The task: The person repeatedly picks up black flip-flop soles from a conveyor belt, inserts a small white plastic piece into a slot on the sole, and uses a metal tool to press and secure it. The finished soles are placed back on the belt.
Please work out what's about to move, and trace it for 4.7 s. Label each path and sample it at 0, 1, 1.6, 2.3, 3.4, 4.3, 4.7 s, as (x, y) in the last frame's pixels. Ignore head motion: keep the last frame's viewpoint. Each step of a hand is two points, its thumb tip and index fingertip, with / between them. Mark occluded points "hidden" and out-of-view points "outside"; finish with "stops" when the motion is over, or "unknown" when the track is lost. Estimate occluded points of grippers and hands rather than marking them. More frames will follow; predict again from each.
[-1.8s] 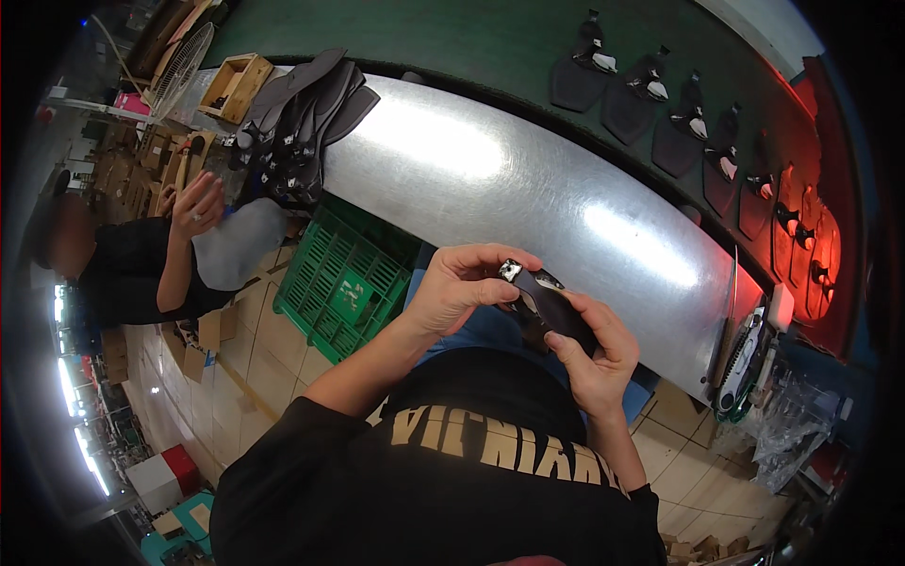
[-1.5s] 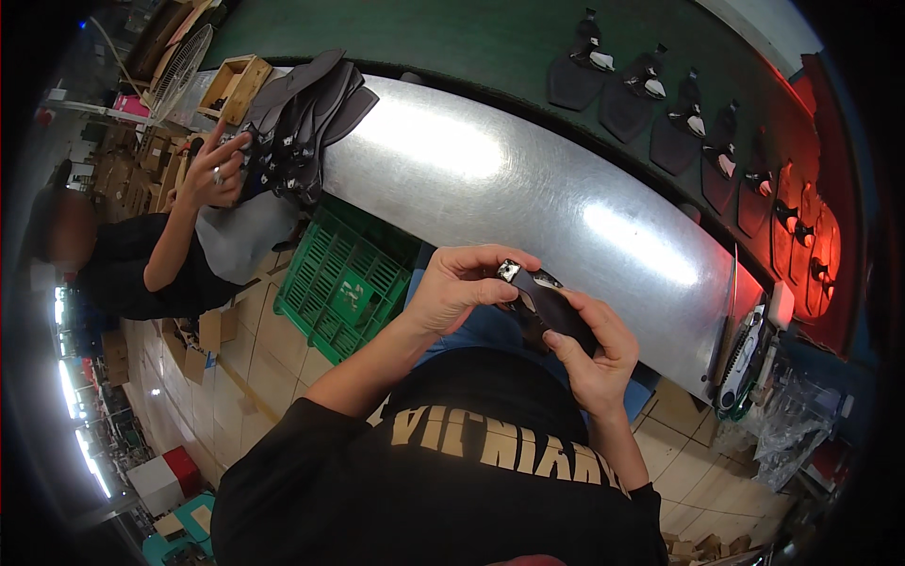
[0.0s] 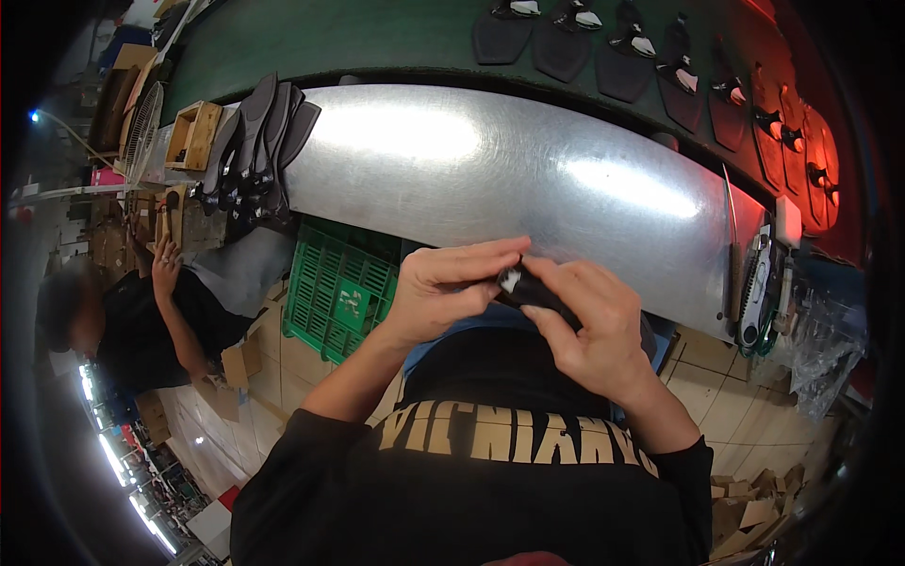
black shoe sole: (544, 294) (540, 310) (540, 302) (536, 296) (541, 175) (581, 223) (574, 240)
black and white shoe heel: (509, 280) (504, 277) (498, 274) (497, 284) (462, 243) (485, 255) (463, 254)
thin metal tool with wooden handle: (734, 252) (734, 252) (734, 252) (734, 252) (638, 249) (506, 267) (517, 261)
left hand: (486, 286)/(514, 258) (489, 284)/(515, 255) (484, 261)/(515, 239) (509, 282)/(522, 270) (456, 210)/(475, 202) (434, 194)/(497, 225) (380, 198)/(491, 233)
right hand: (539, 307)/(537, 268) (521, 323)/(525, 300) (527, 312)/(531, 286) (532, 296)/(541, 276) (638, 264)/(633, 242) (524, 294)/(517, 249) (535, 285)/(523, 265)

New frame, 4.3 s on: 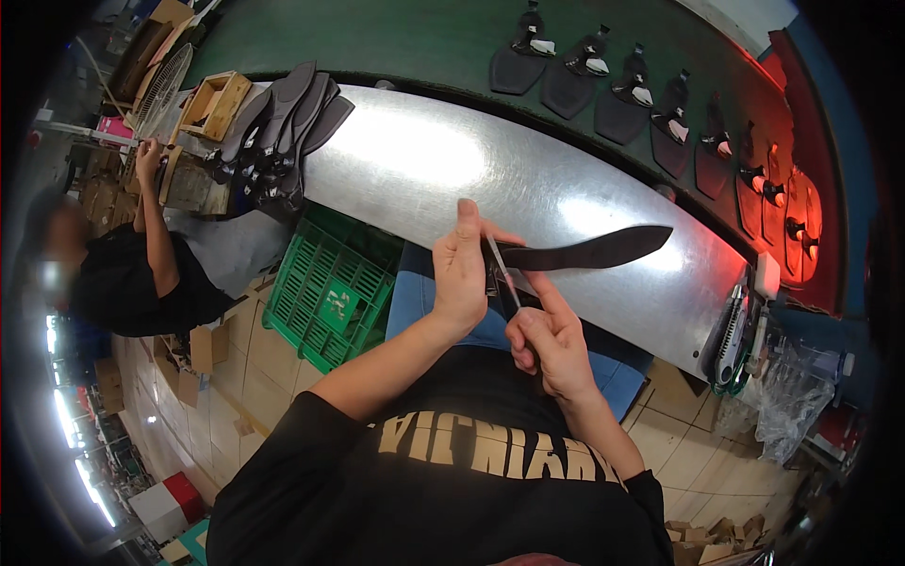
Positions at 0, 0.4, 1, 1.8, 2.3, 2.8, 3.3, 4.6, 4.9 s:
black shoe sole: (587, 252) (581, 264) (573, 157) (589, 203) (314, 31) (246, 101) hidden hidden hidden
black and white shoe heel: (496, 269) (480, 263) (489, 270) (471, 277) (280, 114) hidden hidden hidden hidden
thin metal tool with wooden handle: (509, 286) (520, 281) (527, 269) (488, 296) (570, 256) (677, 229) (709, 260) (712, 264) (717, 259)
black shoe sole: (519, 59) (519, 59) (519, 59) (519, 59) (519, 59) (519, 59) (519, 59) (515, 93) (566, 202)
black and white shoe heel: (534, 45) (534, 45) (534, 45) (534, 45) (534, 45) (534, 45) (534, 45) (513, 83) (530, 188)
left hand: (460, 206)/(509, 244) (415, 198)/(506, 249) (465, 184)/(510, 215) (465, 171)/(482, 231) (230, 78)/(266, 86) (225, 116)/(213, 119) (448, 43)/(435, 28) (500, 103)/(496, 87) (512, 195)/(516, 185)
right hand: (525, 311)/(521, 270) (535, 304)/(528, 284) (544, 291)/(543, 267) (500, 321)/(501, 323) (574, 275)/(564, 289) (672, 259)/(676, 235) (704, 290)/(712, 259) (706, 274)/(720, 254) (714, 274)/(725, 256)

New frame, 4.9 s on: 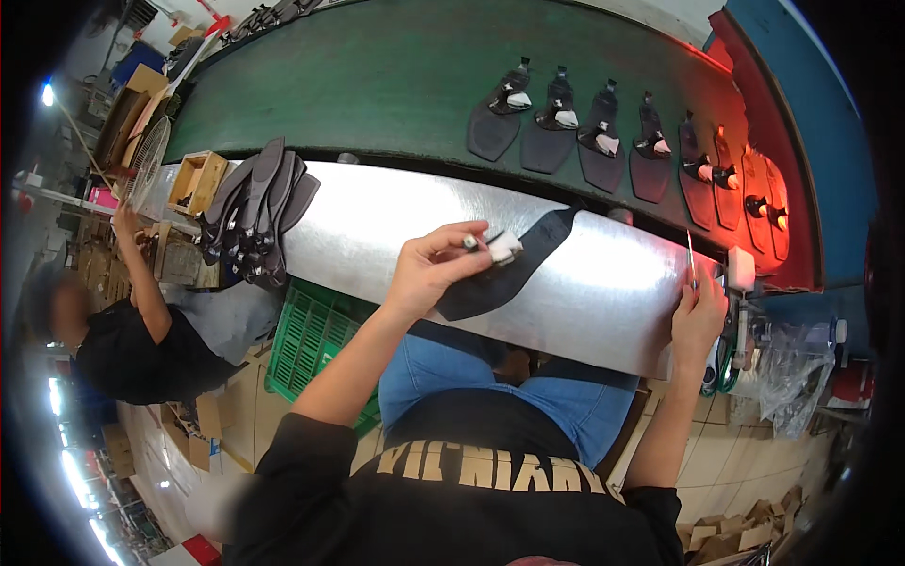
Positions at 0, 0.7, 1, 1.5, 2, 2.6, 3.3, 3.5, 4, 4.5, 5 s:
thin metal tool with wooden handle: (693, 272) (534, 331) (541, 336) (522, 331) (526, 346) (539, 335) (554, 343) (563, 333) (540, 347) (546, 346) (677, 289)
black and white shoe heel: (496, 248) (501, 291) (519, 288) (526, 282) (530, 303) (537, 310) (525, 290) (528, 293) (529, 304) (531, 308) (468, 259)
left hand: (482, 255)/(485, 245) (463, 260)/(491, 269) (476, 271)/(507, 279) (482, 281)/(519, 271) (500, 329)/(515, 272) (509, 345)/(517, 281) (500, 278)/(528, 273) (510, 288)/(528, 266) (517, 322)/(524, 277) (524, 343)/(520, 274) (457, 260)/(474, 243)
right hand: (691, 287)/(701, 267) (540, 336)/(526, 300) (546, 329)/(534, 280) (522, 331)/(521, 283) (534, 356)/(519, 311) (541, 343)/(524, 315) (559, 339)/(541, 298) (566, 337)/(550, 294) (542, 351)/(539, 300) (543, 349)/(534, 304) (679, 298)/(680, 278)

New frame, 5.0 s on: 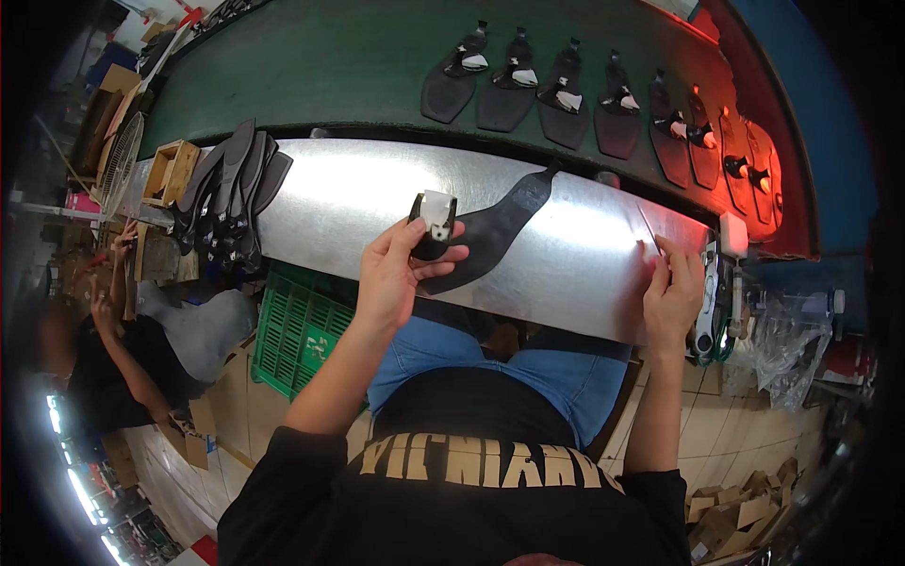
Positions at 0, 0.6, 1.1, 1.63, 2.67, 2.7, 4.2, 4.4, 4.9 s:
thin metal tool with wooden handle: (659, 248) (688, 279) stops
black shoe sole: (492, 231) (477, 237) (570, 255) (543, 286) (519, 311) (519, 311) (543, 316) (541, 321) (534, 327)
black and white shoe heel: (433, 224) (406, 249) (421, 251) (477, 289) (475, 285) (475, 286) (495, 301) (495, 302) (487, 303)
left hand: (420, 225)/(439, 208) (387, 214)/(399, 199) (408, 229)/(422, 228) (464, 283)/(476, 259) (467, 303)/(476, 268) (467, 304)/(477, 269) (476, 309)/(500, 275) (477, 308)/(499, 273) (478, 310)/(493, 286)
right hand: (662, 258)/(662, 237) (492, 232)/(505, 209) (594, 223)/(603, 218) (534, 328)/(562, 305) (524, 339)/(525, 299) (525, 338)/(524, 298) (527, 328)/(523, 296) (524, 330)/(518, 313) (510, 346)/(510, 323)

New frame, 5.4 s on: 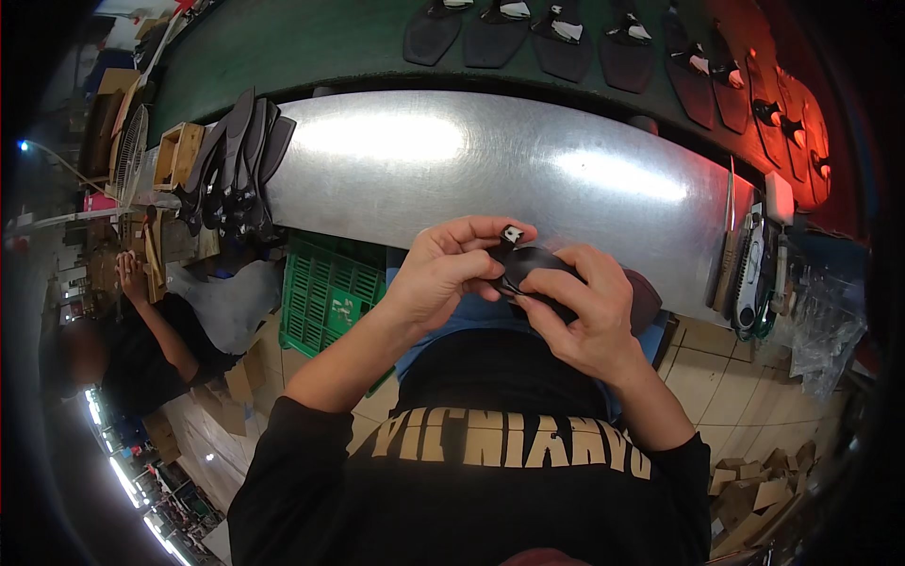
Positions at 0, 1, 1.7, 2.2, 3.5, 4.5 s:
thin metal tool with wooden handle: (728, 241) (728, 241) (722, 204) (495, 268) (499, 251) (481, 242)
black shoe sole: (549, 275) (551, 292) (509, 177) (534, 167) (546, 219) (414, 173)
black and white shoe heel: (508, 250) (496, 284) (434, 242) (462, 252) (436, 247) (461, 255)
left hand: (491, 260)/(518, 226) (515, 280)/(520, 277) (428, 212)/(454, 203) (463, 204)/(481, 211) (348, 211)/(473, 226) (393, 180)/(446, 199)
right hand: (530, 302)/(534, 283) (534, 295)/(545, 283) (719, 225)/(732, 198) (514, 285)/(517, 226) (521, 273)/(511, 260) (511, 265)/(499, 250)

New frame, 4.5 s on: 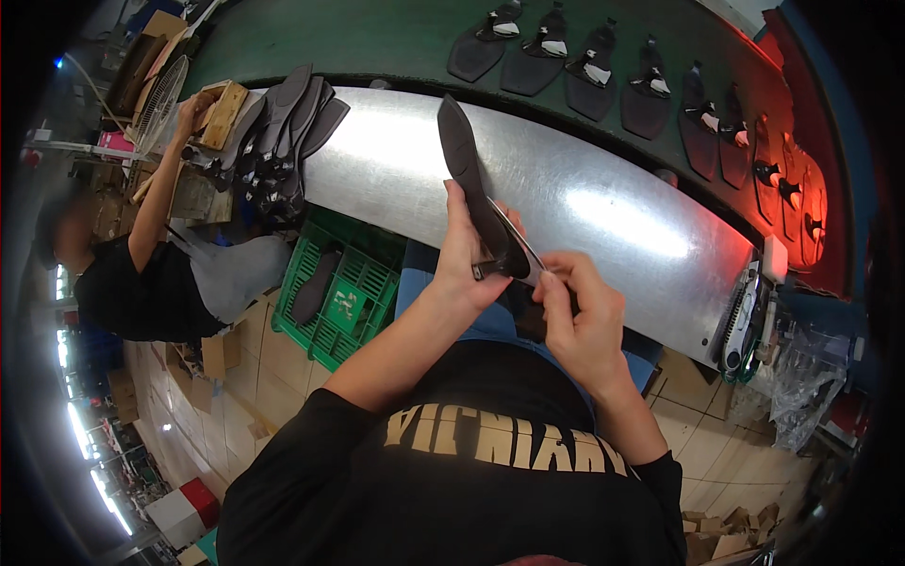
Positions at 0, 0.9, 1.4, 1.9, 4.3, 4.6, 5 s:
thin metal tool with wooden handle: (532, 255) (511, 280) (512, 288) (523, 291) hidden (707, 248) (704, 263)
black shoe sole: (470, 181) (489, 182) (480, 172) (489, 177) hidden hidden hidden
black shoe sole: (534, 59) (534, 59) (534, 59) (534, 59) (471, 38) (461, 39) (569, 202)
black and white shoe heel: (547, 47) (547, 47) (547, 47) (547, 47) (464, 44) (449, 35) (559, 177)
left hand: (447, 183)/(495, 211) (443, 180)/(505, 225) (446, 167)/(499, 199) (455, 169)/(501, 210) (463, 46)/(451, 37) (455, 42)/(444, 35) (545, 199)/(545, 179)
right hand: (548, 282)/(540, 266) (527, 302)/(530, 299) (528, 317)/(524, 311) (529, 299)/(524, 250) unknown

